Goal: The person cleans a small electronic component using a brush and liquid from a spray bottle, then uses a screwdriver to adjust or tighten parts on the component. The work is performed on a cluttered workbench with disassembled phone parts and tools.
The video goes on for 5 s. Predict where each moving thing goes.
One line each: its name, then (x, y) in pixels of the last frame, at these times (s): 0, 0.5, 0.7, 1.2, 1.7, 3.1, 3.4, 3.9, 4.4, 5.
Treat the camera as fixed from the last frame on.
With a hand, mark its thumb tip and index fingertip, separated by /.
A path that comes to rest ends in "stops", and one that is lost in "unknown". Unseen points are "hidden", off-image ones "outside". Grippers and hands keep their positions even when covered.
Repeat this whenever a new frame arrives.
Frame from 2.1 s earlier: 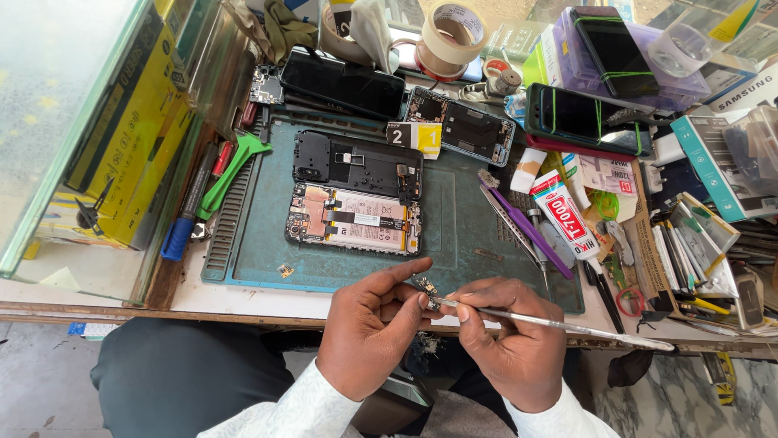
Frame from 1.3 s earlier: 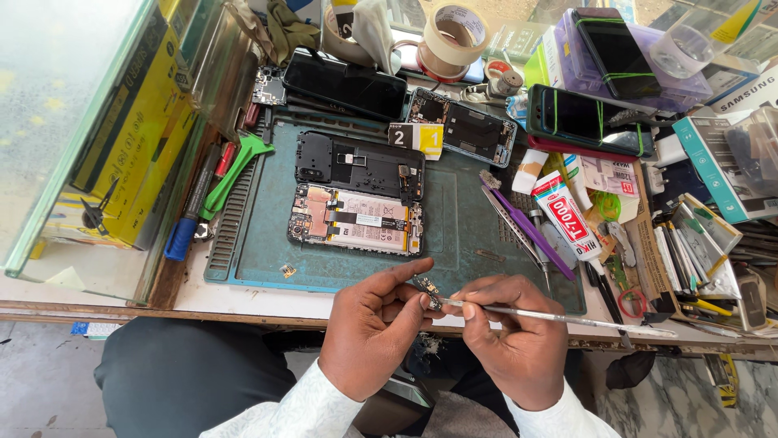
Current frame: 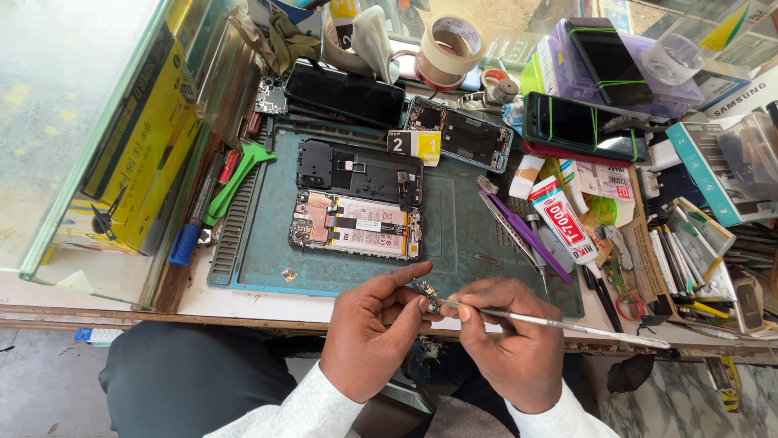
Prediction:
long thin metal scraper tool: (554, 324) (553, 327) (556, 323) (557, 325) (550, 324) (493, 354) (499, 352) (511, 348) stops
left hand: (421, 303)/(428, 266) (422, 303)/(430, 265) (423, 302)/(429, 264) (422, 303)/(429, 267) (424, 303)/(431, 266) (415, 292)/(428, 266) (417, 297)/(432, 271) (425, 296)/(438, 298) (424, 295)/(436, 306) (424, 296)/(439, 297)
right hand: (463, 308)/(467, 302) (462, 313)/(468, 304) (463, 311)/(469, 304) (462, 312)/(469, 303) (460, 312)/(466, 303) (442, 317)/(453, 295) (448, 312)/(459, 297) (460, 305)/(468, 294) stops

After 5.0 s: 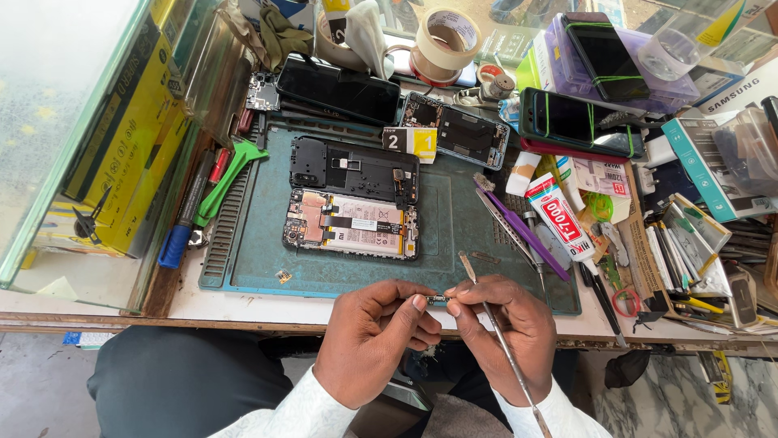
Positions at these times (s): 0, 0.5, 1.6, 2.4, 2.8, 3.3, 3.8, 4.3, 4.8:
small circuit board: (434, 299) (431, 295) (406, 294) (408, 299) stops
long thin metal scraper tool: (506, 348) (508, 346) (501, 333) (517, 324) (509, 329) (510, 327) (510, 325) stops
left hand: (418, 298)/(433, 298) (424, 306)/(431, 281) (401, 306)/(404, 281) (403, 306)/(406, 291) stops
right hand: (454, 310)/(463, 296) (456, 311)/(467, 295) (456, 307)/(451, 288) (452, 316)/(451, 307) stops

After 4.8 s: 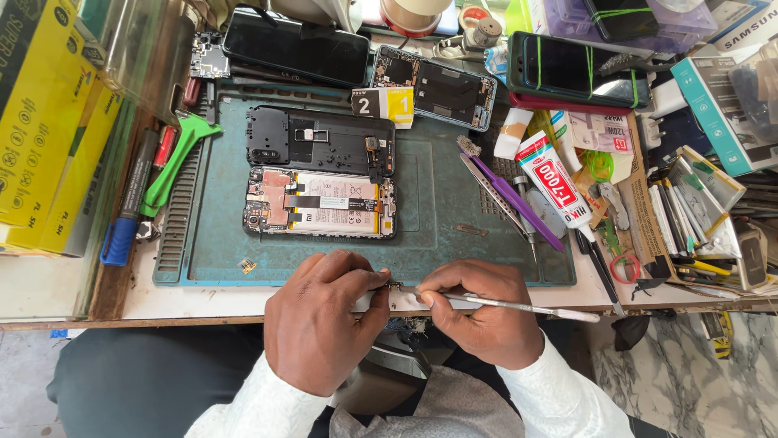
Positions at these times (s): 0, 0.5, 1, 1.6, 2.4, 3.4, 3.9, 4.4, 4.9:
long thin metal scraper tool: (500, 303) (500, 306) (499, 309) (499, 306) (499, 307) (491, 322) (491, 324) (484, 335) (490, 324)
right hand: (426, 298)/(429, 291) (427, 298)/(429, 290) (428, 299)/(429, 292) (426, 298)/(428, 290) (426, 299)/(430, 293) (410, 303)/(415, 296) stops

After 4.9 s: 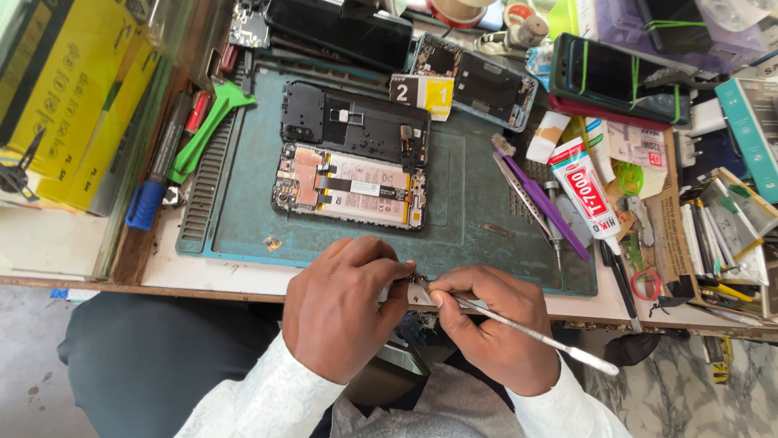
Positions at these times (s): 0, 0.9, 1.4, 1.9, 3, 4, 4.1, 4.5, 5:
long thin metal scraper tool: (519, 327) (517, 327) (515, 330) (520, 324) (525, 314) (528, 274) (529, 278) (524, 296) (525, 308)
right hand: (439, 298)/(441, 289) (440, 300)/(441, 288) (441, 303)/(442, 293) (442, 298)/(441, 288) (451, 296)/(449, 288) (452, 287)/(450, 281) (450, 289)/(449, 283) (446, 293)/(448, 286) (444, 300)/(448, 291)

